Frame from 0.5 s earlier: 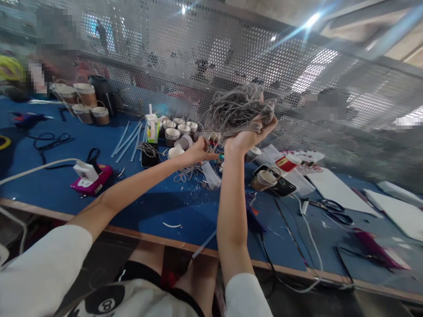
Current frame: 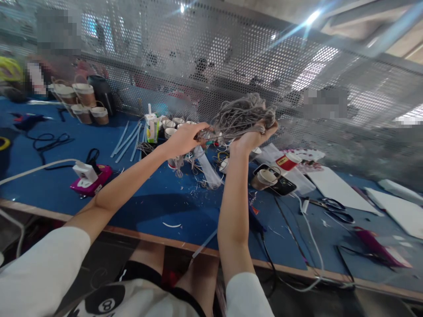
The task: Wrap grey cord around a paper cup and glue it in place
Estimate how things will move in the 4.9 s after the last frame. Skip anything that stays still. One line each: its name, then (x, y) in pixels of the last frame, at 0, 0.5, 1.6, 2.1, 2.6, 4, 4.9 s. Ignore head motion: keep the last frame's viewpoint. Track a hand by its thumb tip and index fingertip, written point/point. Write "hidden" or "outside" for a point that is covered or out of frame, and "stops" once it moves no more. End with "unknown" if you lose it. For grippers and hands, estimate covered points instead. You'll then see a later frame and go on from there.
tangled bundle of grey cord: (242, 117) (246, 117) (235, 134) (247, 132) (237, 124) (219, 121) (224, 132)
left hand: (205, 141)/(211, 134) (203, 138)/(206, 132) (48, 41)/(85, 25) unknown

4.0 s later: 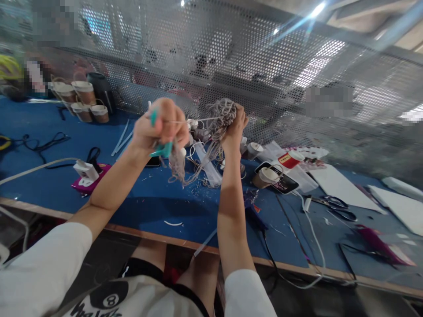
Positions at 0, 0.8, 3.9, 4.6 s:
tangled bundle of grey cord: (221, 118) (226, 130) (209, 109) (207, 113)
left hand: (165, 112)/(166, 132) (199, 160)/(193, 162) (204, 130)/(208, 95) (194, 107)/(193, 103)
right hand: (221, 122)/(228, 106) (221, 132)/(230, 124) (228, 105)/(217, 120) (206, 142)/(213, 99)

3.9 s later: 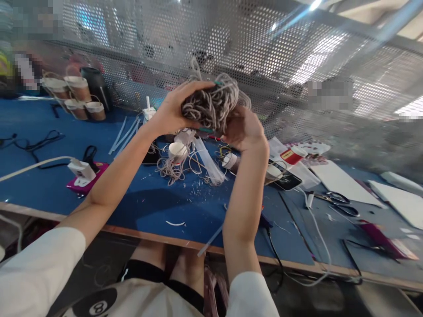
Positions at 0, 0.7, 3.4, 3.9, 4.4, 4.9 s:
tangled bundle of grey cord: (211, 103) (209, 107) (208, 117) (232, 104) (232, 100) (238, 105)
left hand: (207, 125)/(211, 87) (195, 101)/(194, 96) (199, 101)/(199, 105) (199, 94)/(193, 108) (210, 123)/(200, 115) (192, 80)/(182, 95)
right hand: (231, 98)/(219, 115) (208, 137)/(216, 91) unknown

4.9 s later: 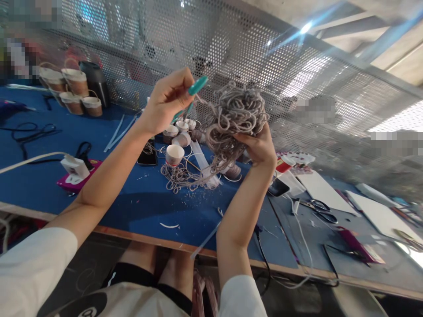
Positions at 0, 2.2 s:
tangled bundle of grey cord: (238, 114) (239, 123)
left hand: (199, 88)/(187, 101) (210, 123)/(204, 123)
right hand: (230, 135)/(245, 107) (243, 127)/(243, 126)

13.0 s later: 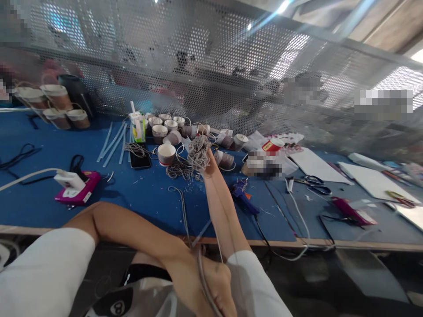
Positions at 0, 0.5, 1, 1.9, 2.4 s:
tangled bundle of grey cord: (199, 151) (193, 150) (187, 155) (205, 132) (208, 134)
left hand: outside/(214, 313) (175, 142)/(156, 144) (180, 136)/(174, 144) (187, 117)/(188, 100) (180, 98)/(193, 113)

